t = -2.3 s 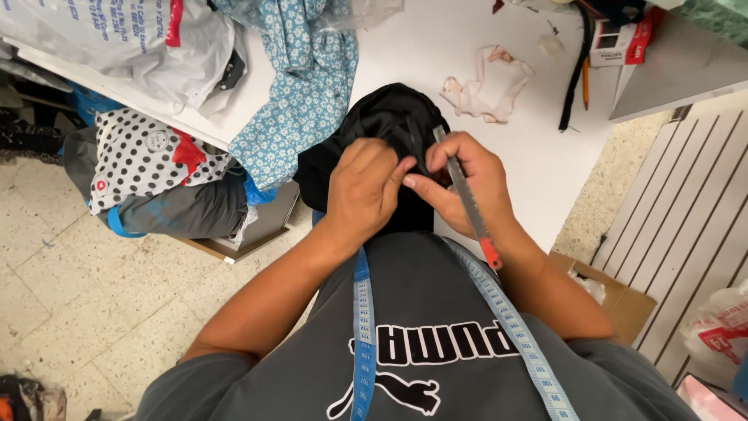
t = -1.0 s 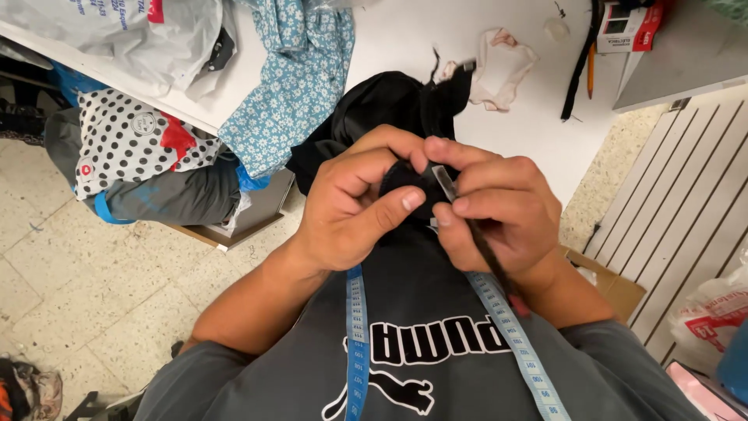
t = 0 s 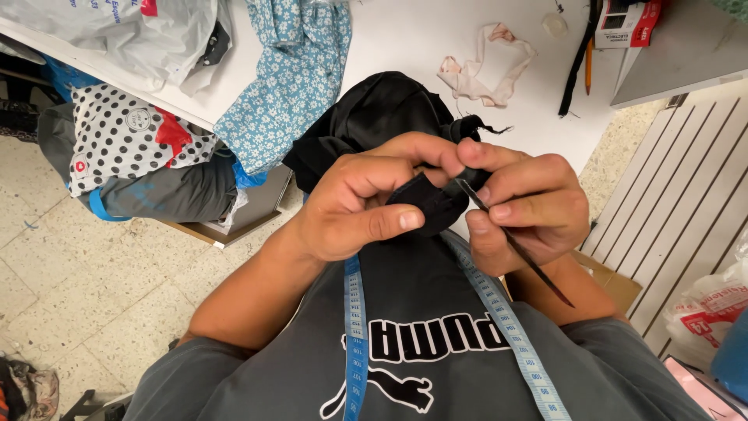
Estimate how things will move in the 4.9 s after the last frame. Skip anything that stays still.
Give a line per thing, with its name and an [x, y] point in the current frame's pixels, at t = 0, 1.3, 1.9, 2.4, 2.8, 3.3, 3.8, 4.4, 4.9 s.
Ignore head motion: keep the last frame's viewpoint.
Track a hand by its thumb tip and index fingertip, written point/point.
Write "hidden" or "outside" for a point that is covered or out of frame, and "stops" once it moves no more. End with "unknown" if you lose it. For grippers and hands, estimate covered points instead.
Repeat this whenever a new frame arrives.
black garment with zipper: [386, 123] [378, 126] [389, 148] [400, 165] [402, 167] [385, 139] [372, 133] [374, 140] [362, 118]
metal blade with red end: [515, 243] [505, 255] [527, 189] [505, 176] [504, 176] [517, 178] [491, 223] [470, 219] [489, 209]
left hand: [415, 216]/[404, 223] [407, 236]/[384, 236] [392, 216]/[365, 217] [352, 178]/[365, 190] [346, 180]/[366, 187] [390, 223]/[382, 229] [418, 165]/[388, 191] [397, 166]/[389, 176] [403, 165]/[390, 175]
right hand: [478, 214]/[498, 215] [467, 227]/[486, 225] [466, 182]/[513, 142] [443, 173]/[489, 129] [442, 176]/[488, 126] [472, 130]/[488, 132] [433, 187]/[467, 181] [411, 174]/[432, 176] [420, 160]/[451, 163]

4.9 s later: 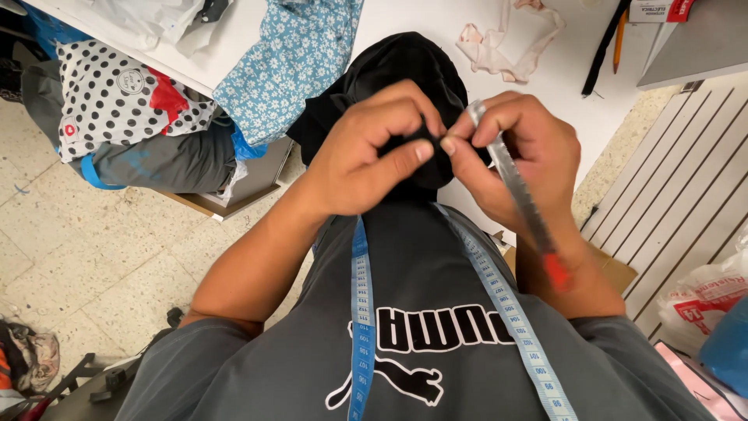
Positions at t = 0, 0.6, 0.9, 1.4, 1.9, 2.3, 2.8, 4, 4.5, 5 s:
metal blade with red end: [519, 195] [506, 218] [501, 215] [490, 207] [522, 229] [506, 215] [527, 216] [497, 234] [499, 232] [497, 225]
left hand: [432, 144]/[413, 154] [442, 143]/[426, 154] [451, 146]/[439, 158] [447, 148]/[437, 156] [452, 160]/[439, 164] [452, 165]/[440, 165] [445, 166]/[448, 165] [424, 140]/[414, 157] [426, 155]/[447, 160] [424, 157]/[451, 163]
right hand: [444, 138]/[481, 143] [471, 171]/[494, 169] [476, 184]/[500, 185] [462, 165]/[481, 170] [488, 185]/[504, 188] [471, 173]/[490, 179] [509, 181]/[505, 169] [463, 214]/[439, 199] [470, 204]/[493, 201] [467, 205]/[484, 202]

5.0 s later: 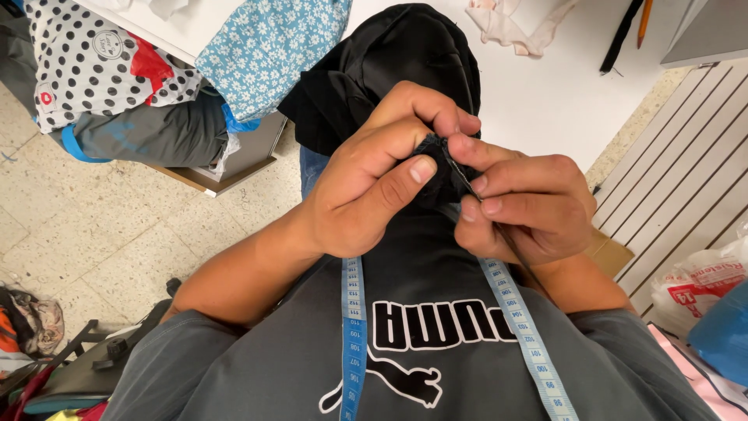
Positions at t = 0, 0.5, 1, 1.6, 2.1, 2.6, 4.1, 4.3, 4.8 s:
black garment with zipper: [386, 72] [391, 74] [396, 75] [407, 86] [440, 140] [531, 80] [409, 38] [428, 36] [414, 37]
metal blade with red end: [501, 232] [496, 218] [544, 215] [501, 182] [592, 138] outside [509, 127] [471, 149] [469, 144]
left hand: [422, 161]/[454, 163] [436, 163]/[436, 177] [446, 174]/[453, 175] [391, 115]/[398, 119] [448, 117]/[455, 132] [475, 165]/[443, 145] [422, 87]/[394, 13] [382, 118]/[361, 103] [377, 117]/[382, 105]
right hand: [469, 207]/[488, 205] [468, 188]/[486, 188] [475, 182]/[506, 167] [435, 143]/[461, 136] [498, 76]/[547, 80] outside [429, 83]/[461, 90] [416, 104]/[440, 111] [412, 95]/[434, 106]

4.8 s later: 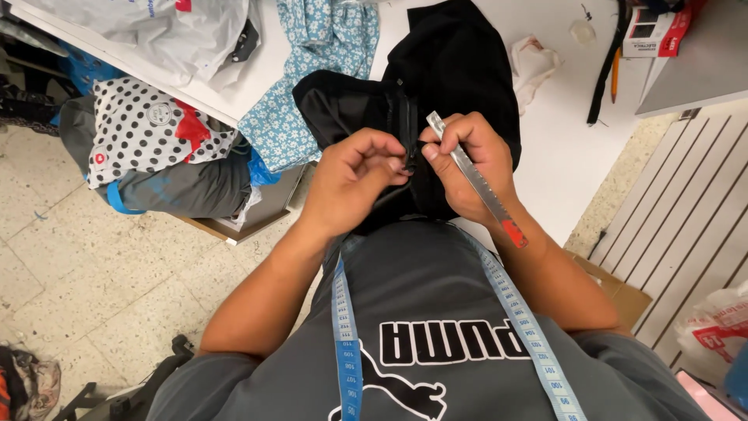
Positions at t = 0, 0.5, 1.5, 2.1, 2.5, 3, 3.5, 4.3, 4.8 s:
black garment with zipper: [427, 99] [418, 102] [430, 109] [448, 112] [467, 109] [474, 113] [471, 114] [474, 114] [486, 111]
metal blade with red end: [477, 180] [462, 190] [480, 222] [544, 294] [540, 253] [545, 254] [541, 252] [558, 254] [544, 239]
left hand: [397, 161]/[401, 151] [416, 166]/[394, 166] [416, 158]/[400, 161] [446, 158]/[432, 162] [482, 168]/[465, 170] [497, 183]/[476, 182] [496, 186]/[471, 187] [496, 190]/[475, 192] [479, 166]/[496, 158]
right hand: [427, 143]/[445, 151] [414, 159]/[435, 164] [430, 177]/[460, 181] [499, 275]/[474, 239] [512, 222]/[537, 226] [514, 226]/[534, 226] [517, 224]/[532, 224] [532, 228]/[552, 229] [517, 216]/[535, 218]

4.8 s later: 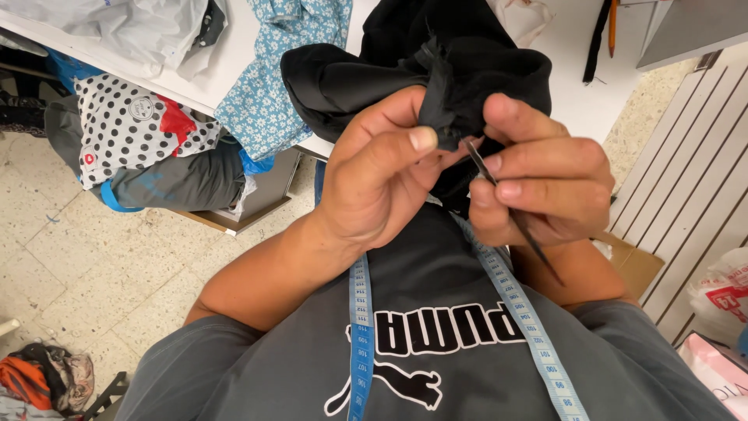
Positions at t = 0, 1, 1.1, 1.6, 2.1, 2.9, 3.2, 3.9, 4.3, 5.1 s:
black garment with zipper: [438, 76] [432, 73] [430, 81] [413, 82] [410, 80] [405, 78] [408, 80] [408, 81] [411, 81] [422, 82]
metal blade with red end: [513, 213] [544, 200] [531, 184] [455, 175] [460, 178] [479, 225] [497, 217] [484, 212] [492, 215] [504, 227]
left hand: [433, 138]/[453, 128] [411, 140]/[407, 152] [387, 137]/[385, 146] [397, 150]/[370, 133] [408, 142]/[408, 160] [416, 147]/[416, 158] [425, 159]/[404, 170] [422, 163]/[402, 171] [429, 168]/[412, 175] [430, 181]/[417, 182]
right hand: [484, 190]/[503, 190] [526, 171]/[540, 158] [495, 149]/[497, 128] [410, 138]/[429, 132] [401, 145]/[430, 141] [435, 194]/[415, 187] [466, 190]/[471, 175] [459, 190]/[462, 178] [453, 190]/[473, 186] [473, 203]/[487, 197]

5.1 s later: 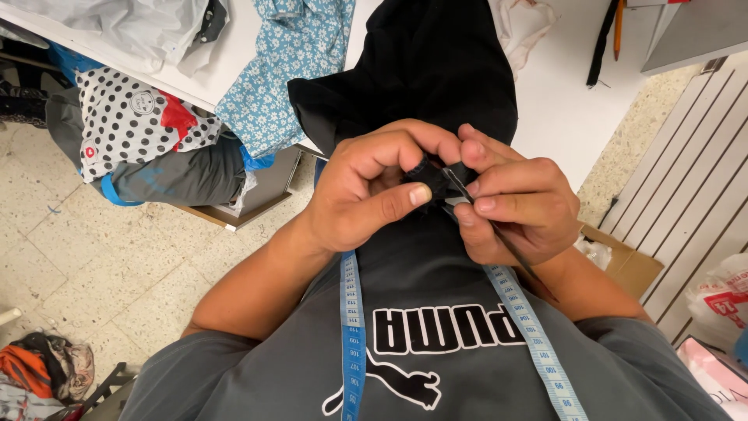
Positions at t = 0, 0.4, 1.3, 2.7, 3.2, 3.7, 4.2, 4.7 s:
black garment with zipper: [421, 88] [418, 91] [410, 97] [404, 83] [407, 81] [413, 85] [415, 86] [421, 84]
metal blade with red end: [500, 235] [493, 237] [479, 210] [497, 162] [486, 227] [491, 217] [493, 213] [515, 222]
left hand: [426, 189]/[414, 188] [425, 190]/[414, 192] [423, 182]/[398, 197] [417, 144]/[405, 169] [423, 160]/[424, 170] [424, 183]/[432, 186] [430, 181]/[439, 184] [432, 189]/[453, 186]
right hand: [470, 210]/[484, 205] [464, 211]/[476, 209] [419, 171]/[442, 182] [448, 117]/[483, 125] [451, 186]/[434, 179] [447, 193]/[468, 193] [456, 188]/[473, 195] [467, 195]/[487, 195]

